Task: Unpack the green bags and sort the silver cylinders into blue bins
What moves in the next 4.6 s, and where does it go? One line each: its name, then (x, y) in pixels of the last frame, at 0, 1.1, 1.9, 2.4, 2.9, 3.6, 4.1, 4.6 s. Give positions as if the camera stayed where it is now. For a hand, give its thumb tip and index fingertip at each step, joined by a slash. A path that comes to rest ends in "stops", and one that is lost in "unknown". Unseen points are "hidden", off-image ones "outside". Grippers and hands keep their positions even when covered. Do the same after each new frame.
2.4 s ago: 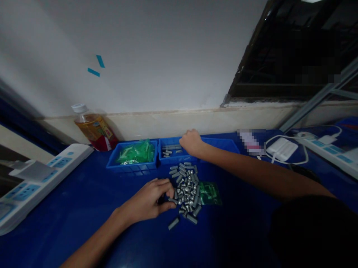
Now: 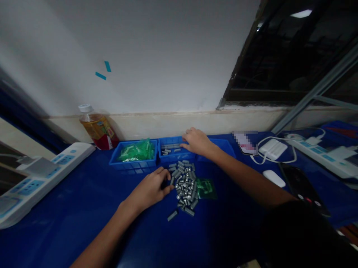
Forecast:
silver metal cylinder: hidden (182, 178) (183, 165) (171, 148) hidden hidden hidden hidden
left hand: (172, 186)/(170, 181) (179, 181)/(181, 181) (174, 177)/(176, 172) (171, 178)/(174, 175) (172, 176)/(172, 174) (172, 175)/(172, 175) (170, 174)/(170, 174) (180, 179)/(178, 185)
right hand: (183, 146)/(186, 143) (185, 184)/(183, 179) (185, 166)/(184, 165) (174, 150)/(173, 150) (176, 146)/(174, 145) (168, 149)/(167, 144) (175, 152)/(176, 154) (184, 183)/(181, 182)

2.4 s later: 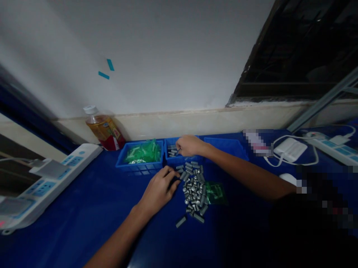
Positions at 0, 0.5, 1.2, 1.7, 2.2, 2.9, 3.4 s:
silver metal cylinder: hidden hidden hidden hidden (194, 185) (189, 179) (189, 146)
left hand: (178, 180)/(181, 177) (179, 178)/(179, 176) (179, 178)/(179, 176) (177, 176)/(177, 176) (188, 182)/(186, 188) (185, 180)/(185, 185) (178, 173)/(180, 170)
right hand: (181, 151)/(179, 150) (182, 146)/(181, 145) (174, 150)/(173, 144) (182, 154)/(183, 156) (193, 187)/(189, 185) (192, 184)/(190, 182) (190, 149)/(190, 148)

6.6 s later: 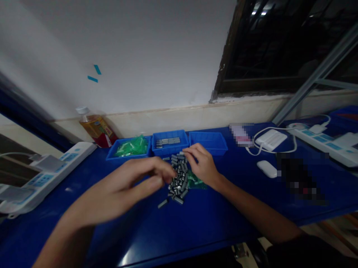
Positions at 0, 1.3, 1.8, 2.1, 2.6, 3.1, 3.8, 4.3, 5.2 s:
silver metal cylinder: hidden hidden hidden hidden (168, 161) (170, 154) (171, 141) (171, 143) hidden
right hand: (186, 154)/(181, 153) (162, 148)/(161, 140) (160, 148)/(161, 141) (158, 145)/(161, 139) (171, 169)/(168, 164) (172, 154)/(174, 153) (174, 139)/(174, 140) (171, 147)/(172, 142) (178, 140)/(179, 137)

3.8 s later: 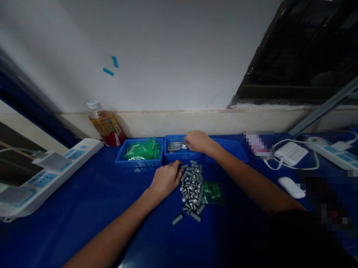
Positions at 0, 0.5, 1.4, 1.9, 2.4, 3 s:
right hand: (189, 144)/(188, 145) (184, 152)/(184, 146) (192, 145)/(192, 141) (186, 152)/(187, 144) stops

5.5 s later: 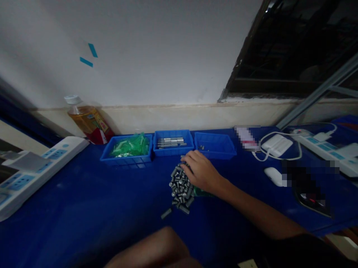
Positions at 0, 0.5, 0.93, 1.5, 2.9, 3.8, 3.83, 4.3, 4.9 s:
silver metal cylinder: (182, 163) (180, 158) (181, 161) (179, 170) hidden hidden hidden hidden hidden
silver metal cylinder: hidden hidden hidden hidden (171, 167) (178, 160) (177, 160) (173, 142) (167, 143)
right hand: (182, 165)/(180, 162) (180, 174)/(178, 162) (181, 174)/(177, 164) (182, 173)/(179, 168) (174, 159)/(173, 154) (178, 164)/(176, 162) (177, 163)/(176, 161) (171, 147)/(174, 147) (167, 147)/(167, 146)

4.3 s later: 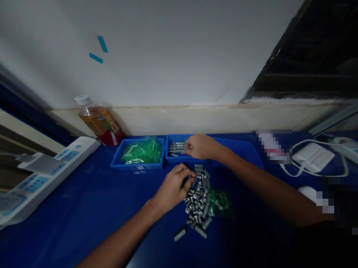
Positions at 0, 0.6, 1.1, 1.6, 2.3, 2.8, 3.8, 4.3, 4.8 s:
silver metal cylinder: hidden hidden hidden (194, 179) (197, 182) (201, 169) hidden hidden hidden
left hand: (193, 179)/(197, 178) (192, 179)/(197, 179) (192, 179)/(194, 176) (193, 179)/(193, 180) (196, 186)/(199, 183) (194, 177)/(197, 173) (192, 178)/(194, 178) (195, 178)/(192, 177) (192, 177)/(192, 174)
right hand: (186, 153)/(188, 153) (180, 153)/(180, 152) (184, 155)/(184, 151) (197, 185)/(194, 183) (202, 183)/(200, 185) (207, 171)/(203, 167) unknown

